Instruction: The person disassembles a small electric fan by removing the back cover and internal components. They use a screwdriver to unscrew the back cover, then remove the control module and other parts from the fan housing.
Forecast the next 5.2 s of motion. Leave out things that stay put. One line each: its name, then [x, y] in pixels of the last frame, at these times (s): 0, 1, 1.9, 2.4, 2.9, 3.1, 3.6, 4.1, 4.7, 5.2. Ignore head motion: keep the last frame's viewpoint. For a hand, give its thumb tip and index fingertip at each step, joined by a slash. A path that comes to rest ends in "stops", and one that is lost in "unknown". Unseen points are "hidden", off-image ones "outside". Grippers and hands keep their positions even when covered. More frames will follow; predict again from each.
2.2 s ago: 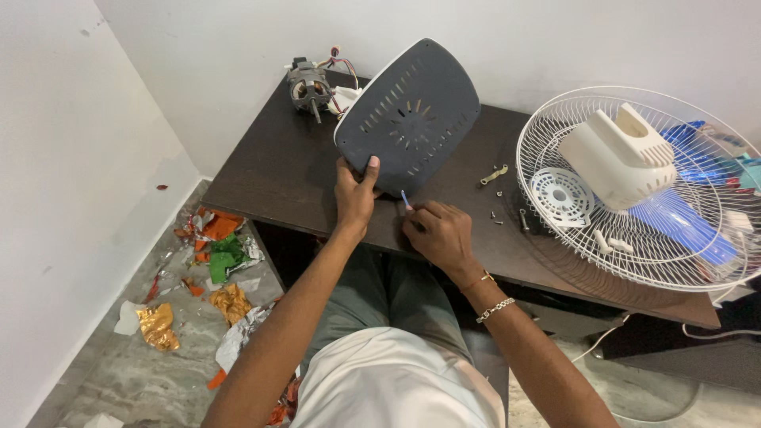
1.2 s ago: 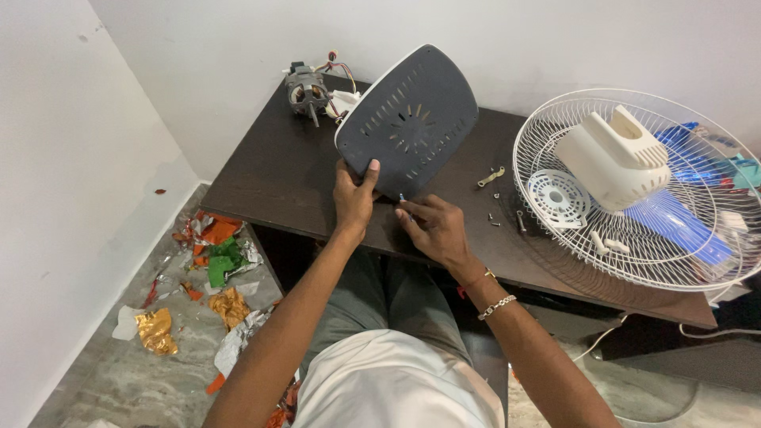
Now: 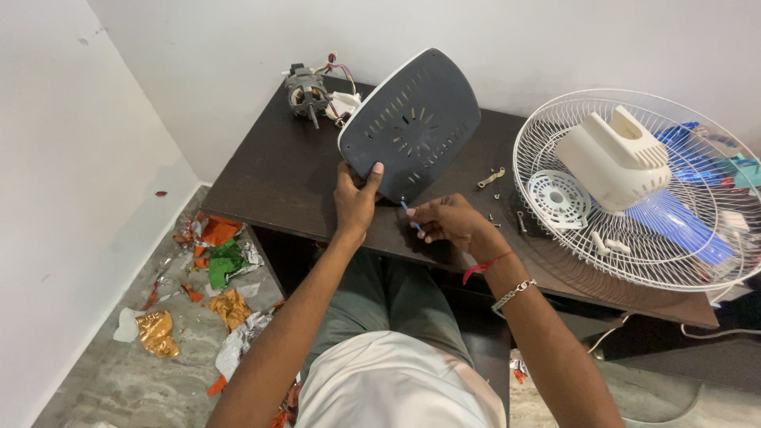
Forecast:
right hand: [411, 211]/[413, 218] [414, 207]/[408, 216] [418, 208]/[409, 220] [414, 201]/[404, 214] [409, 211]/[408, 217] [410, 209]/[416, 217] [411, 203]/[408, 218] [412, 204]/[414, 212] [416, 208]/[424, 206] [411, 209]/[424, 211]

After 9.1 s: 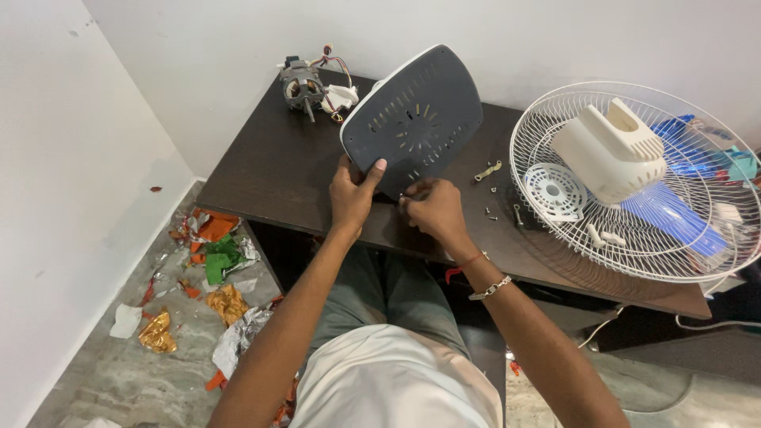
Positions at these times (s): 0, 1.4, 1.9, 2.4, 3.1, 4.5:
right hand: [404, 200]/[409, 198] [405, 192]/[410, 191] [414, 205]/[412, 226] [411, 200]/[409, 217] [408, 213]/[416, 230] [414, 206]/[404, 211]

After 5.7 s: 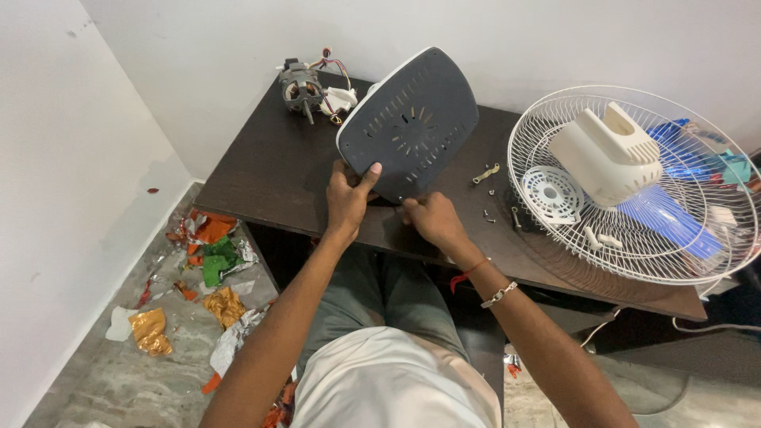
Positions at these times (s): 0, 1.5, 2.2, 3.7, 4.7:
right hand: [405, 197]/[410, 219] [414, 185]/[431, 214] [397, 220]/[423, 221] [408, 222]/[416, 220] [421, 219]/[418, 212]

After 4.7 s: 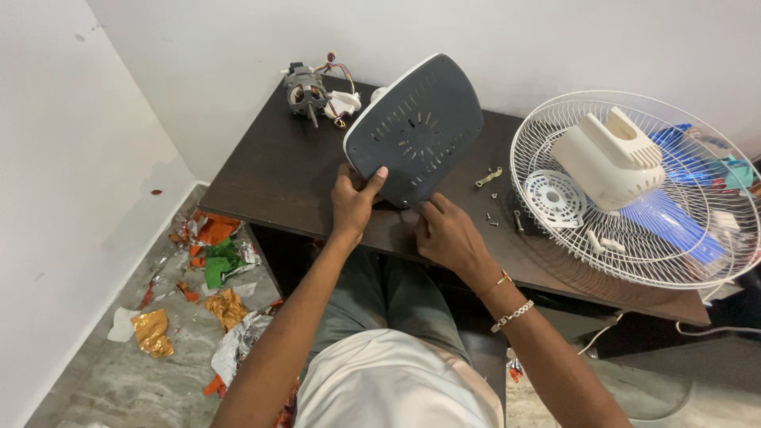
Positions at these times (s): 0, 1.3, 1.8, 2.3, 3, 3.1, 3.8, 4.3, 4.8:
right hand: [423, 221]/[420, 215] [405, 205]/[407, 197] [402, 203]/[412, 195] [404, 204]/[414, 196] [404, 208]/[407, 199] [407, 208]/[406, 199] [402, 209]/[415, 206] [423, 204]/[427, 199] [502, 206]/[494, 204]

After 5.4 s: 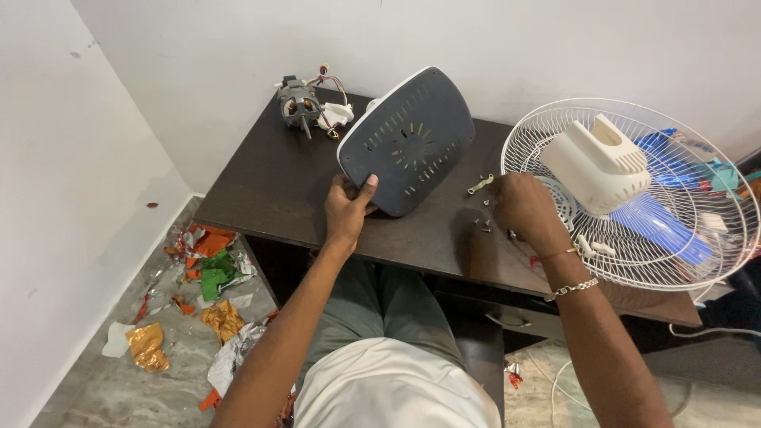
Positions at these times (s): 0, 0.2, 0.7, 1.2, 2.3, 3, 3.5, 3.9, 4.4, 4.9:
fan base with dark grey vented cover: [407, 141] [406, 142] [406, 141] [406, 141] [386, 145] [377, 142] [373, 142] stops
small blue screwdriver: hidden hidden hidden [458, 218] [458, 218] [458, 218] [458, 218] [458, 218] [466, 219] [456, 128]
left hand: [374, 175]/[364, 178] [374, 175]/[364, 178] [373, 175]/[364, 176] [373, 175]/[364, 177] [379, 199]/[335, 174] [357, 169]/[315, 138] [349, 124]/[320, 91] [349, 132]/[316, 78] stops
right hand: [500, 201]/[492, 195] [475, 207]/[472, 187] [450, 211]/[445, 209] [459, 178]/[478, 165] [426, 189]/[462, 171] [408, 159]/[435, 127] [422, 135]/[429, 107] [456, 198]/[468, 197] [454, 192]/[461, 187] [446, 140]/[455, 140]

